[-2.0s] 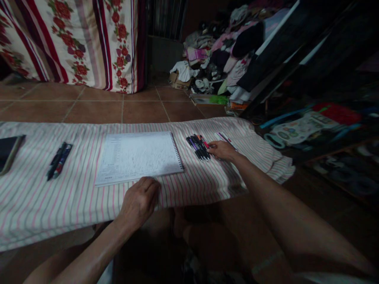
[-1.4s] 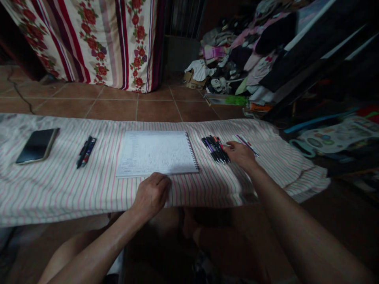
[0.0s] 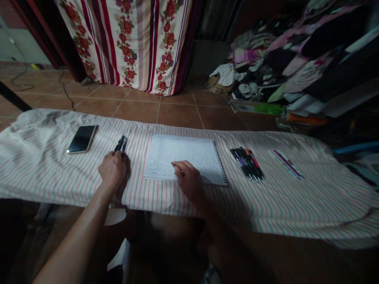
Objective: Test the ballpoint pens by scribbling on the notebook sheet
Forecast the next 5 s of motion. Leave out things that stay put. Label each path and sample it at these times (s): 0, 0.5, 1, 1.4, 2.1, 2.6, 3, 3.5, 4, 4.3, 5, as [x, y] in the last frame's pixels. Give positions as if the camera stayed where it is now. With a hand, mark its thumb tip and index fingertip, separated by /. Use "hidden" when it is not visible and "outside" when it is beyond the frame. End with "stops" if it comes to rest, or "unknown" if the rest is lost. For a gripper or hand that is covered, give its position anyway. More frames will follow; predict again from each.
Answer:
blue pen with red grip: [123, 147] [138, 143] [162, 155] [186, 154] [190, 162] [192, 165] [190, 164] stops
left hand: [124, 157]/[122, 156] [142, 152]/[142, 151] [175, 159]/[172, 155] [183, 156]/[186, 153] [191, 167]/[190, 160] [192, 169]/[192, 164] [191, 168]/[189, 164] [191, 168]/[189, 167] [190, 169]/[188, 166] [189, 168]/[187, 167] [191, 170]/[188, 168]
right hand: [177, 167]/[170, 165] [182, 164]/[175, 162] [185, 161]/[183, 157] [203, 156]/[201, 156] [204, 157]/[202, 157] [205, 158]/[203, 164] [204, 159]/[199, 160] [203, 159]/[199, 158] [201, 158]/[200, 165] [202, 160]/[198, 159] [201, 160]/[199, 162]

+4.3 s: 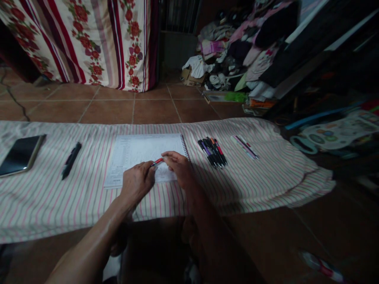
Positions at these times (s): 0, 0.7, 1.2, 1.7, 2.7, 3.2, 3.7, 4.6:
right hand: [164, 157]/[161, 156] [164, 157]/[164, 159] [165, 156]/[167, 163] [164, 159]/[163, 155] [164, 160]/[164, 155] [166, 158]/[166, 162] stops

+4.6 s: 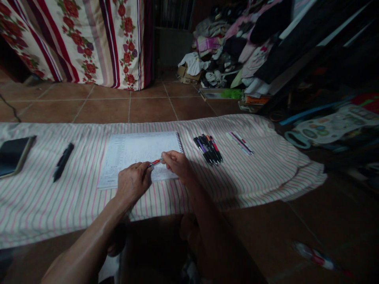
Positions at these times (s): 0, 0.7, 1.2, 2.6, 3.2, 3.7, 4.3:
left hand: [151, 169]/[150, 168] [151, 168]/[150, 168] [152, 167]/[151, 164] [156, 165]/[156, 159] [154, 164]/[155, 159] stops

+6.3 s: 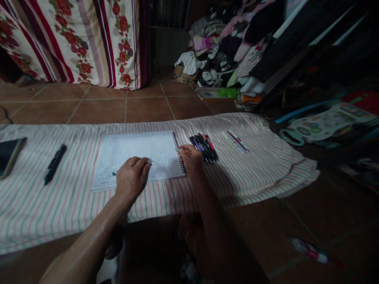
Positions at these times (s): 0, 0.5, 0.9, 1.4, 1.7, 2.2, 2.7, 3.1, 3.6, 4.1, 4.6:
blue pen with red grip: [148, 162] [149, 161] [148, 162] [148, 162] [148, 162] [148, 162] [145, 161] [143, 162] [141, 162] stops
left hand: [149, 164]/[148, 160] [150, 164]/[148, 161] [150, 165]/[148, 162] [149, 164]/[148, 162] [150, 165]/[149, 162] [149, 164]/[148, 161] [146, 164]/[146, 159] [145, 164]/[144, 161] [143, 164]/[141, 163] stops
right hand: [181, 150]/[178, 149] [188, 152]/[184, 150] [181, 151]/[177, 150] [177, 154]/[172, 151] [173, 156]/[170, 152] [170, 157]/[170, 151] [153, 159]/[150, 156] [147, 161]/[145, 160] [151, 159]/[149, 160] stops

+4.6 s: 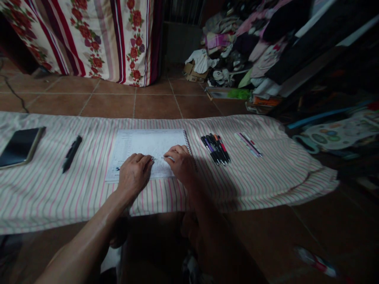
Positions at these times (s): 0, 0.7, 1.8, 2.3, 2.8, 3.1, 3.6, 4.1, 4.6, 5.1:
blue pen with red grip: [152, 159] [152, 160] [154, 159] [153, 160] [148, 161] [127, 164] [120, 164] [132, 163] [136, 163] [136, 164]
thin pen ink refill: hidden hidden hidden [158, 158] [158, 158] [161, 157] [158, 153] [152, 154] [154, 156] [153, 161]
left hand: [153, 161]/[152, 160] [153, 162]/[152, 160] [157, 162]/[156, 159] [155, 162]/[154, 160] [152, 162]/[150, 160] [146, 161]/[145, 160] [138, 162]/[137, 160] [143, 162]/[145, 158] [140, 164]/[146, 162] [139, 166]/[144, 161]
right hand: [165, 157]/[164, 158] [165, 159]/[164, 157] [159, 158]/[158, 159] [162, 156]/[162, 158] [168, 154]/[167, 157] [177, 152]/[175, 154] [177, 149]/[175, 150] [168, 153]/[165, 154] [168, 151]/[164, 151] [164, 153]/[161, 149]

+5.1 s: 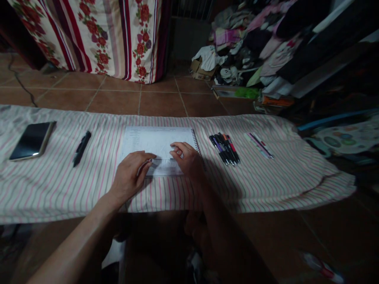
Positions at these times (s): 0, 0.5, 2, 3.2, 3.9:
blue pen with red grip: [147, 161] [147, 160] [152, 156] [140, 157] [140, 157]
thin pen ink refill: [161, 159] [165, 167] [160, 167] [165, 158] [163, 159]
left hand: [150, 164]/[155, 159] [159, 171]/[164, 168] [151, 160]/[154, 149] [157, 160]/[155, 163] [154, 161]/[154, 164]
right hand: [172, 151]/[170, 147] [170, 169]/[170, 163] [172, 168]/[173, 166] [178, 156]/[172, 153] [178, 155]/[174, 155]

